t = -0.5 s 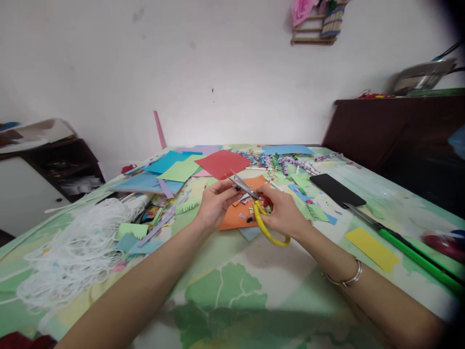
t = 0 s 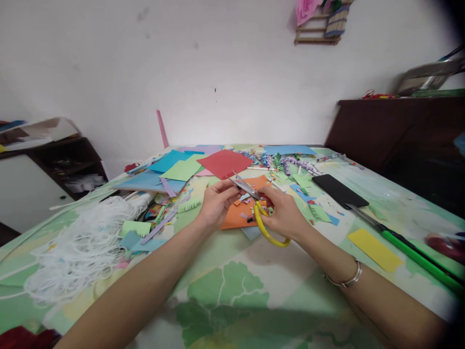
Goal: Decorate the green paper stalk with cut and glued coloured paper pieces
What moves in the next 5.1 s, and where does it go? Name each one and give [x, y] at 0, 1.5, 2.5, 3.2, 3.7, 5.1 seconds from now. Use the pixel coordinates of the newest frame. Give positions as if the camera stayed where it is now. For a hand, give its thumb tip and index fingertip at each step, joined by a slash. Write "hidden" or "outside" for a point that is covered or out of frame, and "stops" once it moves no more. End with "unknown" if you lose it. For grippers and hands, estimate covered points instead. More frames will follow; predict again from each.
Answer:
left hand: [241, 189]/[240, 184] [234, 193]/[231, 178] [239, 185]/[237, 183] [242, 188]/[239, 182] [240, 187]/[237, 182] [240, 192]/[239, 186]

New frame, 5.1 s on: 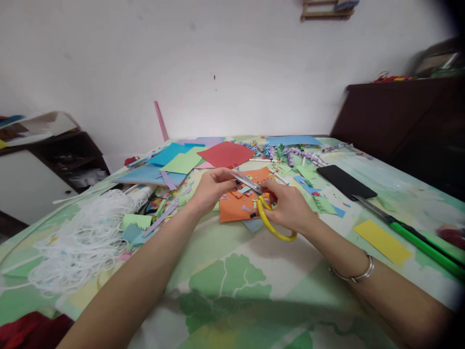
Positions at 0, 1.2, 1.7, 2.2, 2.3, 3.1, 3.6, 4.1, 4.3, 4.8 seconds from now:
left hand: [242, 184]/[240, 178] [240, 186]/[236, 173] [238, 184]/[232, 172] [238, 182]/[230, 170] [237, 181]/[230, 170] [236, 179]/[225, 167] [235, 178]/[225, 165] [234, 178]/[226, 167] [234, 178]/[227, 168] [232, 177]/[236, 166]
right hand: [255, 207]/[262, 196] [252, 210]/[260, 196] [252, 210]/[260, 194] [253, 209]/[261, 194] [253, 209]/[260, 193] [256, 207]/[261, 194] [255, 208]/[261, 194] [255, 209]/[260, 197] [256, 211]/[258, 199] [260, 214]/[257, 209]

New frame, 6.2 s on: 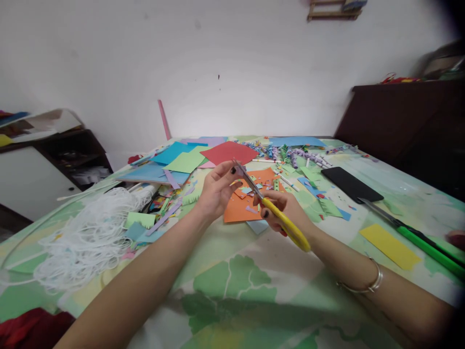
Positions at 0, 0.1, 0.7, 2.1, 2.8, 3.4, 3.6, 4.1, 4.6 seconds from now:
yellow and red scissors: [271, 207] [268, 206] [269, 208] [268, 206] [267, 207] [268, 206] [268, 206] [269, 205] [298, 185]
left hand: [239, 170]/[239, 165] [240, 169]/[242, 173] [243, 173]/[241, 181] [246, 179]/[244, 181] [242, 179]/[240, 181] [239, 180]/[239, 179] [238, 180]/[239, 179] [237, 178]/[237, 177] [244, 175]/[243, 177]
right hand: [255, 215]/[256, 206] [253, 214]/[256, 203] [252, 214]/[259, 205] [253, 213]/[258, 203] [252, 214]/[256, 203] [253, 213]/[258, 205] [253, 213]/[259, 208] [255, 212]/[258, 207] [289, 187]/[296, 183]

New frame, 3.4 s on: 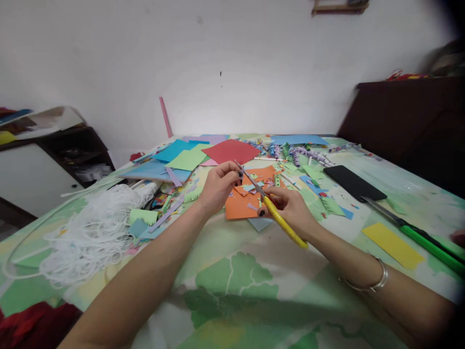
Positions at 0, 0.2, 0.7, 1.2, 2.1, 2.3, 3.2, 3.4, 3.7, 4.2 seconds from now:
yellow and red scissors: [270, 204] [271, 204] [272, 203] [302, 183] [338, 197] stops
small purple paper piece: [242, 173] [242, 173] [241, 172] [244, 170] [263, 190] [265, 197] stops
left hand: [241, 178]/[242, 177] [241, 177]/[241, 176] [239, 176]/[240, 174] [246, 173]/[246, 175] [266, 191]/[266, 194] [270, 196]/[267, 201] stops
right hand: [255, 211]/[260, 203] [256, 211]/[261, 206] [257, 209]/[260, 205] [291, 186]/[299, 182] [275, 187]/[270, 182] [265, 199]/[262, 193] [271, 195]/[266, 194] [271, 195]/[266, 195] [271, 192]/[266, 195] [270, 191]/[265, 194]

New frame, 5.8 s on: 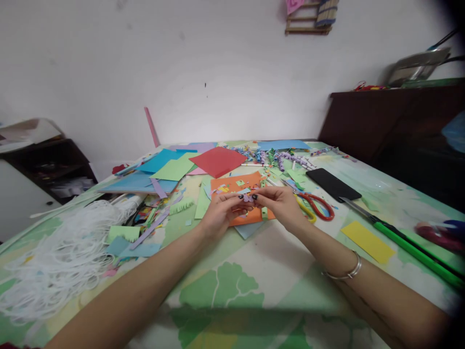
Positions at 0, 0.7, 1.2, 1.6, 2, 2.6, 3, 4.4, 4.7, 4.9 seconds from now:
small purple paper piece: [247, 198] [244, 192] [241, 191] [237, 189] [236, 190] [235, 188] [237, 187] [242, 196] stops
green decorated paper stalk: [264, 202] [264, 202] [263, 195] [243, 182] [239, 185] [237, 187] [238, 189] [245, 214] stops
left hand: [248, 199]/[252, 201] [242, 196]/[241, 194] [238, 190]/[236, 189] [234, 187]/[233, 187] [237, 188]/[234, 188] [236, 187]/[232, 188] [236, 187]/[232, 189] [243, 197]/[238, 197] stops
right hand: [254, 198]/[251, 199] [270, 189]/[270, 198] [266, 204]/[271, 213] [247, 210]/[252, 207] [242, 213]/[252, 212] [240, 215]/[249, 212] [240, 218]/[249, 214] unknown

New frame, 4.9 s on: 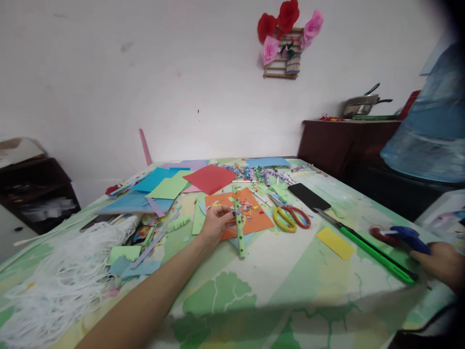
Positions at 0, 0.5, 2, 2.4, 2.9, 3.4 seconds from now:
left hand: [238, 212]/[232, 213] [243, 215]/[236, 216] [243, 221]/[237, 224] stops

